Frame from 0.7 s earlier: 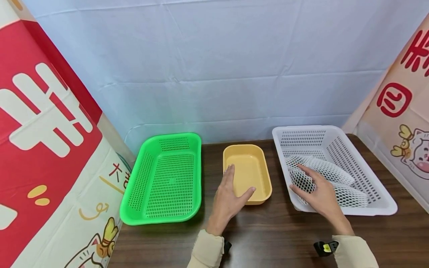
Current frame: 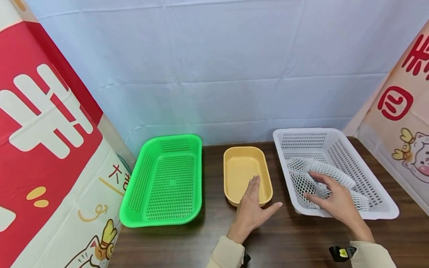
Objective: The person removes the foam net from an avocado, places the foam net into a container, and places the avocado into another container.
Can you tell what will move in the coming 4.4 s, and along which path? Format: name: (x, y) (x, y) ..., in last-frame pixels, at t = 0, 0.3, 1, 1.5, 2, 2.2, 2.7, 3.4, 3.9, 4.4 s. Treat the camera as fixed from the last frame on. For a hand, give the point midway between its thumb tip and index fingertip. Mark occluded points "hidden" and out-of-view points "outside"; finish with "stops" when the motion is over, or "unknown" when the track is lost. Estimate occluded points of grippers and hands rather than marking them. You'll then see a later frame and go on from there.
dark green avocado: (324, 193) (324, 193) (324, 193) (324, 193) (324, 193) (324, 193) (324, 193) (324, 193) (324, 193) (334, 195)
left hand: (274, 188) (280, 193) (294, 198) (301, 202) (303, 201) (304, 201) (307, 201) (309, 201) (307, 198) (307, 196)
right hand: (312, 184) (315, 185) (328, 187) (340, 189) (343, 191) (344, 192) (343, 194) (340, 195) stops

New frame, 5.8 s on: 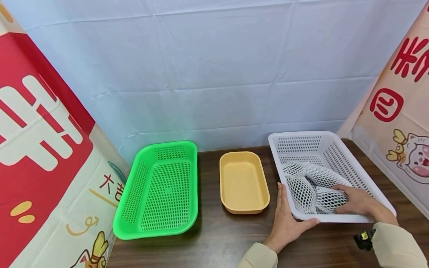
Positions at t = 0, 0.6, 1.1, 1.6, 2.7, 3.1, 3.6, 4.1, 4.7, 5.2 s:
dark green avocado: (331, 200) (331, 199) (333, 195) (336, 193) (335, 187) (334, 185) (332, 184) (326, 186) (316, 192) (302, 196)
white foam net sleeve: (332, 200) (332, 199) (333, 194) (335, 192) (334, 186) (332, 184) (329, 182) (323, 185) (314, 191) (300, 196)
left hand: (304, 200) (304, 198) (301, 194) (301, 191) (279, 183) (276, 184) (272, 186) (272, 187) (266, 187) (266, 189)
right hand: (338, 201) (338, 197) (339, 194) (342, 192) (340, 186) (339, 184) (338, 182) (330, 185) (317, 192) (303, 197)

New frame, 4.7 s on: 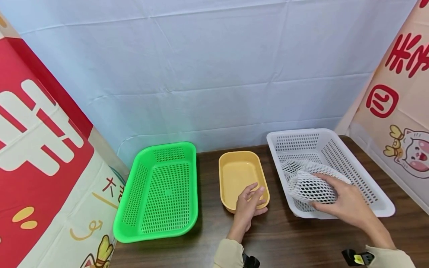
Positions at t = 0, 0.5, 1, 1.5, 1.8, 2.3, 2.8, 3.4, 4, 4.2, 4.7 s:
dark green avocado: (315, 189) (301, 194) (288, 202) (283, 204) (279, 206) (274, 208) (268, 208) (264, 209) (258, 209) (255, 211) (247, 220)
white foam net sleeve: (313, 188) (299, 194) (287, 201) (282, 204) (279, 206) (273, 208) (268, 208) (264, 209) (258, 209) (256, 211) (248, 220)
left hand: (265, 186) (266, 188) (267, 188) (270, 190) (273, 196) (273, 201) (265, 200) (259, 201) (254, 203) (251, 205) (243, 214)
right hand: (316, 190) (303, 194) (292, 201) (288, 203) (284, 205) (277, 207) (271, 206) (280, 201) (274, 204) (271, 205) (262, 215)

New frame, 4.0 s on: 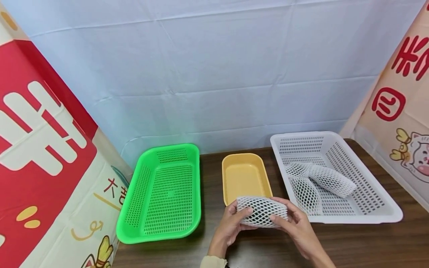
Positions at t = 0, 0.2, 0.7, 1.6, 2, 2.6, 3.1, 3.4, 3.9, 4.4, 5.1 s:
dark green avocado: (261, 212) (258, 214) (250, 223) (246, 242) (246, 246) stops
white foam net sleeve: (261, 212) (259, 214) (251, 223) (247, 242) (246, 246) (246, 246) (246, 246) (246, 246) (246, 246) (254, 245) (255, 244)
left hand: (257, 205) (254, 208) (246, 217) (242, 235) (242, 239) (229, 233) (234, 244) (237, 244) (237, 243) (239, 241) (242, 239)
right hand: (278, 207) (275, 208) (266, 219) (259, 236) (258, 241) (259, 239) (259, 238) (260, 238) (260, 238) (268, 238) (277, 235)

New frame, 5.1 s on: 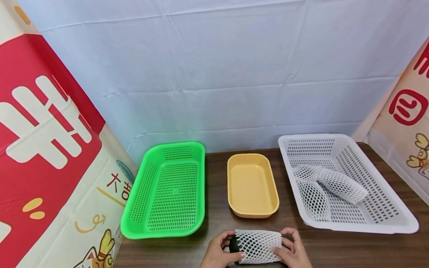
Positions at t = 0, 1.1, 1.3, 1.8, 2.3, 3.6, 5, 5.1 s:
dark green avocado: (247, 247) (224, 235) (214, 225) (194, 207) (184, 203) (187, 211) (186, 215) (186, 215)
white foam net sleeve: (259, 246) (261, 219) (260, 208) (255, 197) (254, 194) (247, 198) stops
left hand: (245, 241) (225, 229) (216, 222) (199, 205) (192, 202) (194, 212) (193, 208) (193, 208)
right hand: (281, 239) (284, 213) (280, 206) (272, 195) (267, 191) (257, 202) (253, 195) (252, 193)

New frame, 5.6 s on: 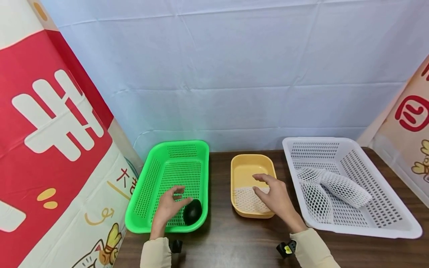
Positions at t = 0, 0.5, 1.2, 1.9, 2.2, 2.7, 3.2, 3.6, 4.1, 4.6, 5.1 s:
left hand: (194, 193) (198, 184) (211, 179) (238, 184) (250, 189) (272, 200) (287, 206) (293, 207) (301, 209) (308, 209) (313, 209)
right hand: (258, 182) (271, 177) (302, 171) (327, 168) (335, 166) (345, 166) (353, 165) (357, 165) (356, 163) (353, 168) (348, 179)

